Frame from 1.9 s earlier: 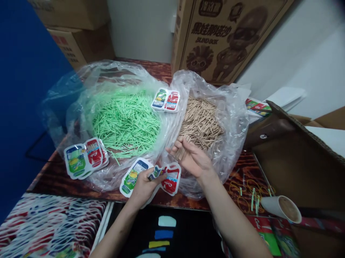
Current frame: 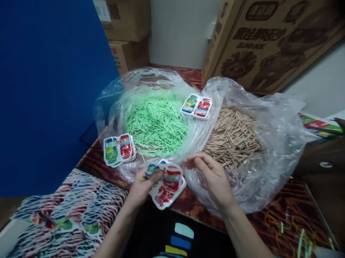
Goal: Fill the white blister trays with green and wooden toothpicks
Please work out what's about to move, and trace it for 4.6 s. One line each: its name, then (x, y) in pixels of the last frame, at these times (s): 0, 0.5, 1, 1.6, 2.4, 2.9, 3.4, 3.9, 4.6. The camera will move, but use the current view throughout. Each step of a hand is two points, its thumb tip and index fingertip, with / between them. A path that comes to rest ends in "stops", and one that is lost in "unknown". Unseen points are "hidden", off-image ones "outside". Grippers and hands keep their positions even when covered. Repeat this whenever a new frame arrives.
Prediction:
green and red printed pouch: (163, 174) (114, 148) (120, 150) stops
green and red printed pouch: (167, 191) (167, 191) (167, 191) (167, 191) (167, 191) (168, 174) (161, 171) (163, 177) (162, 175)
bunch of green toothpicks: hidden hidden hidden (168, 127) (172, 131) (182, 167) (186, 190) (187, 186) (187, 183)
left hand: (161, 173)/(159, 172) (111, 144)/(107, 143) (112, 144)/(102, 139) (122, 149)/(113, 140) (150, 155)/(151, 151) (176, 182)/(174, 160) (166, 191)/(174, 177) (158, 162)/(155, 161) (153, 162)/(156, 160)
right hand: (191, 160)/(184, 162) (146, 153)/(148, 150) (149, 156)/(149, 152) (164, 132)/(168, 135) (167, 131)/(168, 136) (175, 170)/(175, 176) (181, 188)/(177, 190) (182, 184)/(178, 189) (181, 182)/(177, 186)

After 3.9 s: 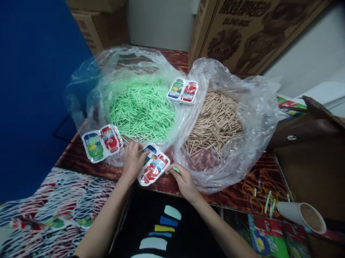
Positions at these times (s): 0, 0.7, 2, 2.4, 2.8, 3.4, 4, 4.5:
green and red printed pouch: (151, 164) (150, 163) (166, 173) (170, 169) (176, 166) (174, 164) (173, 183) (170, 170)
bunch of green toothpicks: (176, 170) (176, 167) (167, 144) (169, 150) (169, 152) hidden hidden hidden
left hand: (147, 151)/(144, 150) (141, 151)/(144, 149) (157, 155)/(161, 155) (160, 156)/(161, 154) (162, 159)/(160, 160) (162, 158)/(161, 159) (177, 179)/(175, 180) (173, 164)/(173, 166)
right hand: (171, 169)/(167, 174) (170, 166)/(166, 171) (166, 147)/(162, 141) (173, 156)/(168, 142) (180, 153)/(172, 148) (174, 160)/(169, 157) (178, 168)/(174, 170) (180, 161)/(184, 168)

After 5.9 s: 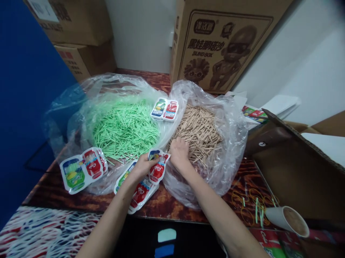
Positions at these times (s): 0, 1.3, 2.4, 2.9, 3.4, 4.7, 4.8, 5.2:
green and red printed pouch: (155, 165) (173, 170) (150, 176) (151, 179) (152, 181) (158, 184) (160, 185) (161, 186)
bunch of wooden toothpicks: hidden (185, 180) (184, 175) (182, 157) (180, 173) (180, 178) (180, 172) (170, 165)
left hand: (163, 159)/(160, 160) (178, 166)/(176, 166) (156, 174)/(153, 171) (158, 178)/(156, 175) (156, 178)/(155, 179) (158, 185)/(159, 185) (161, 186)/(162, 187) (162, 187)/(163, 187)
right hand: (171, 147)/(173, 145) (171, 175)/(172, 177) (180, 175)/(176, 175) (182, 155)/(178, 157) (178, 173)/(171, 173) (178, 174)/(173, 174) (184, 164)/(179, 164) (172, 154)/(168, 157)

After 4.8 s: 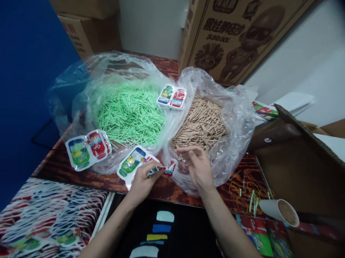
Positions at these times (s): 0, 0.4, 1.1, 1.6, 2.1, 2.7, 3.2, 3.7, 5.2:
green and red printed pouch: (163, 169) (164, 171) (157, 165) (156, 168) (104, 158) (90, 147) stops
green and red printed pouch: (136, 165) (136, 165) (136, 165) (136, 165) (136, 165) (136, 165) (136, 165) (136, 172) (135, 175)
bunch of wooden toothpicks: (184, 158) (176, 150) (166, 157) (163, 162) hidden hidden hidden hidden hidden
left hand: (165, 170)/(165, 171) (165, 171)/(166, 172) (160, 166)/(161, 165) (158, 167)/(160, 168) (101, 154)/(99, 152) (85, 143)/(62, 135) (108, 148)/(104, 139) (150, 166)/(152, 157) (142, 142)/(144, 134)
right hand: (189, 150)/(184, 151) (180, 139)/(174, 143) (169, 161)/(166, 152) (168, 167)/(161, 167) (152, 139)/(150, 136) (148, 137)/(150, 135) (151, 126)/(152, 126) (152, 132)/(151, 132) (147, 120)/(148, 124)

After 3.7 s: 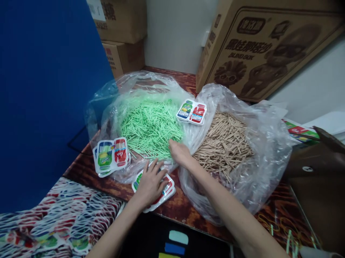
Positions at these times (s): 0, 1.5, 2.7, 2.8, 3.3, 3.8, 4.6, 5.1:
green and red printed pouch: (154, 186) (154, 190) (156, 187) (155, 187) (154, 187) (153, 188) (154, 182) (162, 184)
bunch of green toothpicks: (171, 145) (176, 143) (180, 180) (179, 182) (180, 184) (180, 182) (194, 174) (175, 153)
left hand: (167, 181)/(169, 172) (163, 156)/(165, 148) (151, 173)/(152, 173) (153, 175)/(152, 167) (153, 175)/(147, 167) (149, 173)/(144, 173) (144, 172)/(149, 166) (153, 171)/(158, 167)
right hand: (171, 146)/(169, 145) (169, 134)/(170, 139) (176, 179)/(172, 178) (174, 181)/(170, 182) (175, 182)/(169, 182) (175, 182)/(169, 182) (188, 170)/(186, 170) (179, 141)/(177, 145)

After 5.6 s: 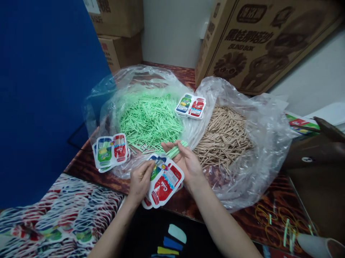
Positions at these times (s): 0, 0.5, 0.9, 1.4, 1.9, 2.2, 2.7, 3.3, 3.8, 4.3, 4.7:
green and red printed pouch: (163, 179) (169, 175) (172, 175) (179, 177) (179, 181) (183, 185) (186, 189) (189, 190) (181, 189) (183, 192) (181, 192)
left hand: (154, 165)/(157, 165) (156, 162)/(159, 161) (159, 163)/(160, 161) (171, 183)/(170, 175) (177, 180)/(177, 181) (182, 181)/(181, 184) (187, 185)/(187, 184) (193, 188)/(191, 189) (185, 183)/(184, 186) (188, 186)/(188, 189) (187, 187)/(185, 189)
right hand: (177, 142)/(176, 144) (175, 156)/(174, 144) (176, 161)/(172, 156) (182, 170)/(175, 176) (189, 179)/(192, 190) (190, 177)/(192, 185) (196, 174)/(197, 184) (193, 178)/(200, 190) (207, 164)/(201, 164) (198, 162)/(195, 159) (208, 161)/(203, 160)

